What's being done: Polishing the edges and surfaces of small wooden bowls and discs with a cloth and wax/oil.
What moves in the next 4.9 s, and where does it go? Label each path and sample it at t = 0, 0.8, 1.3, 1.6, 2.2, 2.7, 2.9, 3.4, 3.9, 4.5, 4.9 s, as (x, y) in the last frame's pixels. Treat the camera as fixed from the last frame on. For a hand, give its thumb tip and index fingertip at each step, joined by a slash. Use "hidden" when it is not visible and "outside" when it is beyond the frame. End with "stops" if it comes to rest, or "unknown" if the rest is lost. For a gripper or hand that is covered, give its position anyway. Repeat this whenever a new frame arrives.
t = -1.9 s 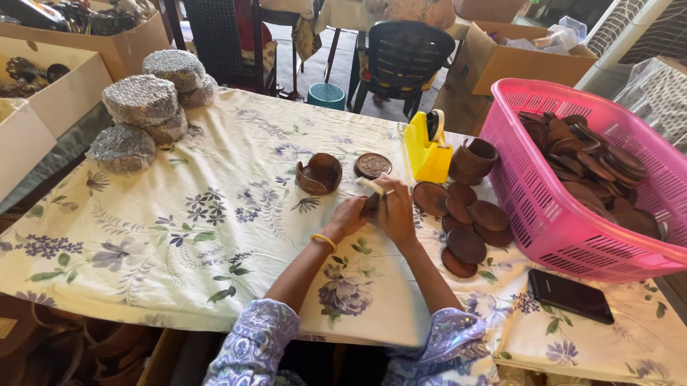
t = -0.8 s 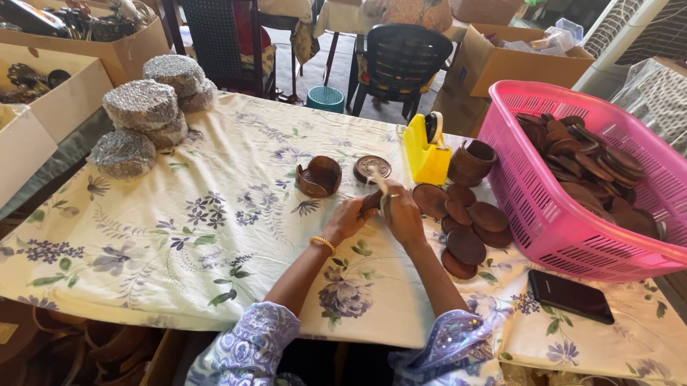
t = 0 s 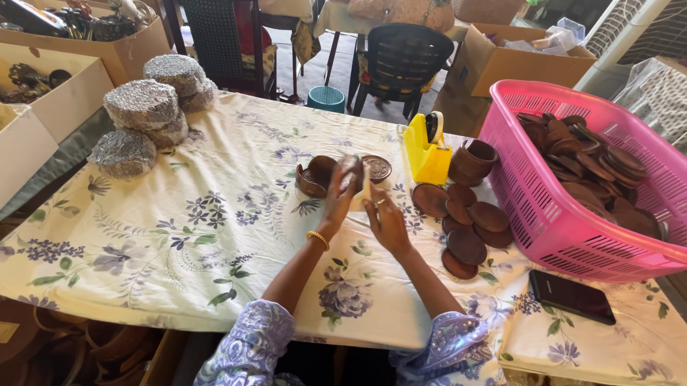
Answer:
brown wooden disc: (355, 176) (361, 196) (359, 185) (361, 194) (354, 187) (362, 196) (364, 201) (362, 206) (361, 211) (362, 205) (358, 205)
cream polishing cloth: (362, 191) (375, 185) (360, 194) (376, 188) (364, 192) (379, 193) (378, 188) (378, 187) (362, 191) (375, 189) (362, 191)
left hand: (354, 177)/(343, 158) (352, 179)/(372, 185) (343, 179)/(365, 186) (349, 180)/(370, 185) (337, 177)/(360, 178) (353, 181)/(368, 185) (362, 187)/(372, 195) (364, 191)/(369, 187) (367, 219)/(366, 215) (366, 218)/(366, 211) (364, 218)/(366, 207)
right hand: (366, 201)/(369, 180) (373, 192)/(374, 180) (357, 205)/(356, 189) (373, 197)/(374, 183) (360, 209)/(359, 197) (383, 203)/(379, 194) (381, 196)/(382, 188) (375, 197)/(375, 184) (379, 206)/(361, 186) (378, 201)/(373, 181) (369, 200)/(362, 180)

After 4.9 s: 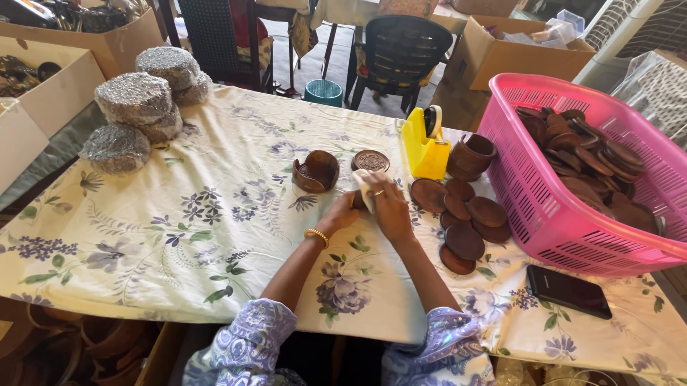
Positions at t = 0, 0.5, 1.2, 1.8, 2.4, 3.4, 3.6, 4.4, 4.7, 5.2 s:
brown wooden disc: (360, 200) (369, 193) (367, 195) (373, 195) (372, 196) (367, 198) (376, 197) (358, 207) (366, 196) (363, 207)
cream polishing cloth: (364, 186) (385, 194) (380, 183) (385, 192) (385, 190) (374, 188) (391, 200) (355, 189) (373, 183) (362, 192)
left hand: (365, 213)/(367, 202) (374, 209)/(375, 194) (370, 208)/(370, 203) (375, 205)/(373, 196) (376, 207)/(374, 195) (367, 209)/(368, 204) (380, 209)/(371, 204) (362, 210)/(364, 208) (370, 207)/(368, 201) (370, 213)/(367, 206)
right hand: (371, 195)/(364, 174) (388, 186)/(390, 180) (385, 191)/(387, 174) (391, 190)/(394, 180) (389, 195)/(394, 179) (379, 196)/(375, 178) (396, 194)/(398, 187) (367, 206)/(354, 188) (378, 188)/(375, 173) (370, 204)/(361, 190)

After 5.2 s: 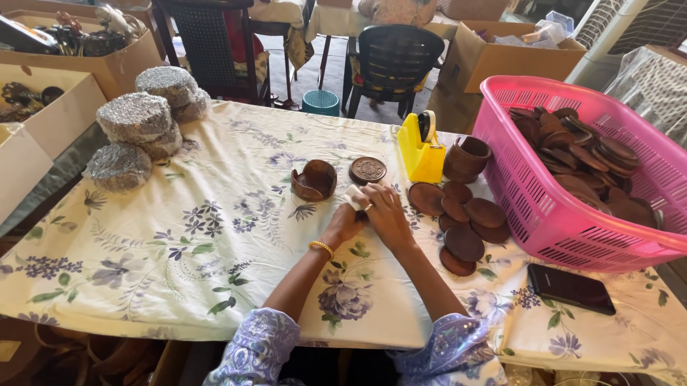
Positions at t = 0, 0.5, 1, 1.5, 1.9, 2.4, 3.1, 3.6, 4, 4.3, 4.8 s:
brown wooden disc: (361, 212) (367, 203) (369, 203) (359, 213) (369, 202) (373, 202) (373, 203) (348, 185) (373, 203) (369, 207) (364, 214)
cream polishing cloth: (357, 197) (376, 187) (375, 193) (355, 198) (380, 194) (389, 194) (389, 201) (390, 210) (408, 187) (356, 201) (360, 195)
left hand: (367, 218)/(364, 211) (372, 216)/(365, 213) (375, 216)/(367, 210) (365, 219)/(360, 217) (373, 215)/(365, 211) (372, 214)/(368, 213) (374, 216)/(366, 215) (355, 194)/(349, 191) (376, 213)/(368, 208) (366, 213)/(363, 208) (363, 215)/(363, 206)
right hand: (366, 208)/(356, 195) (380, 200)/(382, 178) (384, 194)/(376, 181) (363, 214)/(354, 194) (386, 203)/(388, 181) (391, 199)/(389, 177) (377, 203)/(387, 188) (406, 214)/(389, 194) (418, 189)/(418, 184) (362, 216)/(349, 197) (356, 221)/(357, 188)

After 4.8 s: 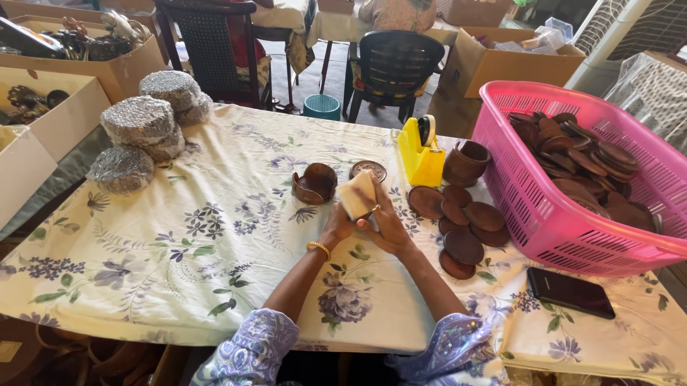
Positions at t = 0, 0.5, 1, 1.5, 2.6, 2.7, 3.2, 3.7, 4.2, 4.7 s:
cream polishing cloth: (359, 195) (373, 197) (374, 197) (363, 192) (373, 195) (356, 197) (367, 200) (372, 196) (358, 198) (356, 199)
right hand: (354, 220)/(356, 188) (379, 200)/(376, 185) (380, 197)/(379, 189) (362, 217)/(359, 193) (384, 200)/(379, 188) (358, 220)/(352, 200) (380, 211)/(376, 203) (381, 199)/(382, 191) (360, 219)/(354, 194) (364, 215)/(354, 203)

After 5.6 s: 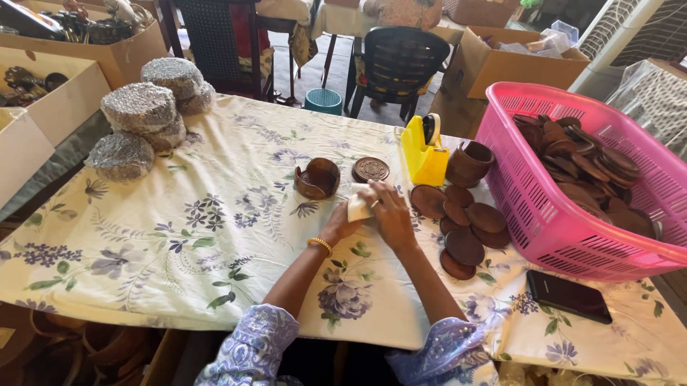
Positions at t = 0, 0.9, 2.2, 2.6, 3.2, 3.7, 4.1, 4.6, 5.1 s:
brown wooden disc: hidden (365, 205) (365, 213) (375, 199) (358, 181) (345, 180) (359, 198) (366, 211) (364, 206)
cream polishing cloth: (361, 203) (373, 193) (366, 198) (395, 192) (370, 188) (359, 191) (368, 187) stops
left hand: (366, 218)/(364, 209) (368, 214)/(365, 212) (368, 216)/(365, 211) (374, 208)/(367, 210) (346, 184)/(366, 192) (324, 178)/(344, 179) (343, 182)/(359, 183) (357, 187)/(371, 199) (352, 186)/(365, 197)
right hand: (364, 217)/(360, 192) (383, 196)/(381, 188) (369, 213)/(362, 188) (399, 194)/(405, 191) (368, 212)/(356, 186) (363, 220)/(343, 196) (383, 206)/(366, 179) (384, 207)/(368, 181) (378, 205)/(365, 181)

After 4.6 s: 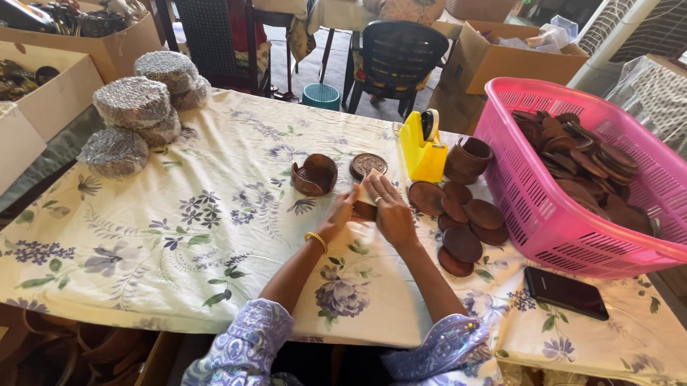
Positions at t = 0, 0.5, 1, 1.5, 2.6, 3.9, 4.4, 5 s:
brown wooden disc: (364, 207) (362, 202) (365, 208) (363, 209) (360, 208) (355, 201) (360, 201) (346, 197)
cream polishing cloth: (368, 190) (368, 188) (372, 188) (370, 190) (368, 191) (364, 191) (370, 191) (349, 196)
left hand: (355, 183)/(369, 196) (351, 183)/(363, 194) (360, 187)/(368, 196) (366, 196)/(368, 198) (353, 187)/(363, 193) (345, 183)/(357, 185) (349, 181)/(361, 186) (337, 176)/(353, 182)
right hand: (383, 203)/(367, 178) (377, 201)/(364, 177) (377, 199)/(372, 174) (374, 200)/(367, 178) (369, 201)/(365, 177) (366, 199)/(364, 177) (369, 199)/(367, 177) (350, 206)/(348, 182)

